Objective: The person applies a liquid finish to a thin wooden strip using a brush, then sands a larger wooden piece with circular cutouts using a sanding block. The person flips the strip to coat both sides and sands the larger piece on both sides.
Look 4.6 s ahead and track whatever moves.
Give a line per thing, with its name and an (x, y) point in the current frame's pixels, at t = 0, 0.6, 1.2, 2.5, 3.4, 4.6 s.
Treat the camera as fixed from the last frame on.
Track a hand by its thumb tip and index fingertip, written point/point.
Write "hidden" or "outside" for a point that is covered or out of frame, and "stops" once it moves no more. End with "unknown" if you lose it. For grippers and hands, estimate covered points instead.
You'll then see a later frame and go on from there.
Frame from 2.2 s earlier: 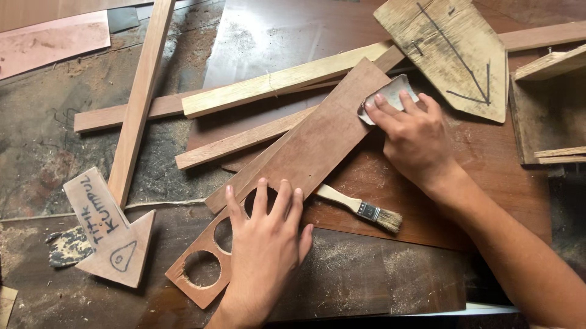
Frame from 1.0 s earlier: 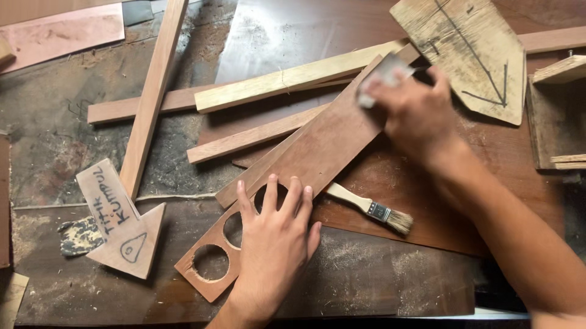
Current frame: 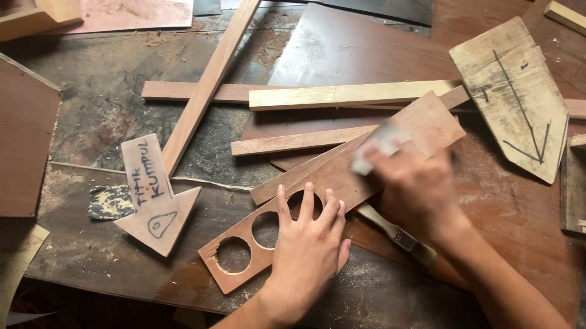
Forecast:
folded gray sandpaper: (379, 148) (354, 172) (366, 181) (367, 178) (394, 139) (353, 148)
left hand: (344, 243)/(335, 204) (340, 245)/(334, 205) (342, 247)/(337, 202) (341, 245)/(334, 206) (342, 242)/(337, 202) (328, 259)/(321, 211)
right hand: (379, 165)/(364, 157) (357, 188)/(344, 170) (368, 193)/(356, 172) (372, 195)/(362, 177) (383, 160)/(371, 138) (363, 167)/(343, 157)

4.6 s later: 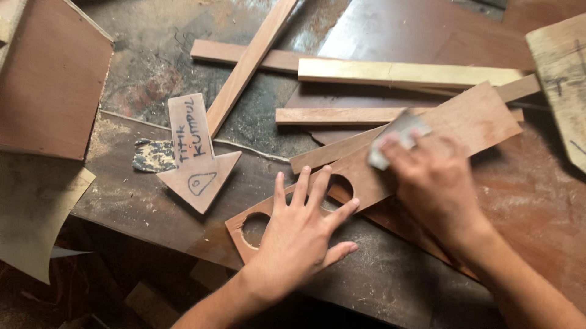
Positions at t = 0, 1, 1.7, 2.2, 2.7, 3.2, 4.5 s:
folded gray sandpaper: (398, 137) (391, 138) (376, 146) (397, 163) (421, 153) (395, 174) (409, 172)
wooden board with circular cutouts: (377, 166) (390, 162) (385, 158) (396, 156) (402, 148) (401, 149) (393, 161)
left hand: (358, 249)/(356, 199) (372, 245)/(363, 196) (369, 240)/(364, 192) (370, 241)/(364, 193) (368, 241)/(363, 192) (367, 247)/(360, 198) (373, 241)/(368, 183)
right hand: (407, 159)/(385, 145) (385, 163)/(379, 150) (380, 168)/(369, 144) (394, 189)/(385, 167) (412, 193)/(398, 164) (398, 197)/(378, 175) (422, 187)/(394, 169)

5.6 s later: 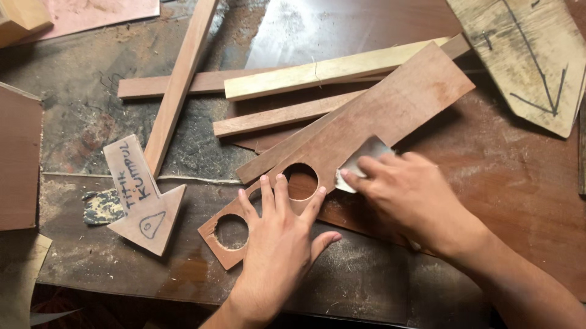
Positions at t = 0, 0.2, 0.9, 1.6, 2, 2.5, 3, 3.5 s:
folded gray sandpaper: (363, 162) (414, 121) (405, 134) (368, 161) (405, 119) (432, 91) (409, 100) (359, 137)
wooden board with circular cutouts: (341, 150) (343, 151) (333, 164) (327, 171) (330, 171) (328, 172) (327, 165) (325, 163)
left hand: (341, 235)/(322, 181) (342, 235)/(324, 181) (352, 235)/(341, 186) (346, 231)/(339, 181) stops
right hand: (366, 176)/(342, 159) (412, 154)/(397, 139) (411, 157)/(404, 146) (378, 163)/(351, 162) (405, 140)/(403, 141) (420, 112)/(407, 103) (407, 109)/(393, 110) (364, 154)/(358, 145)

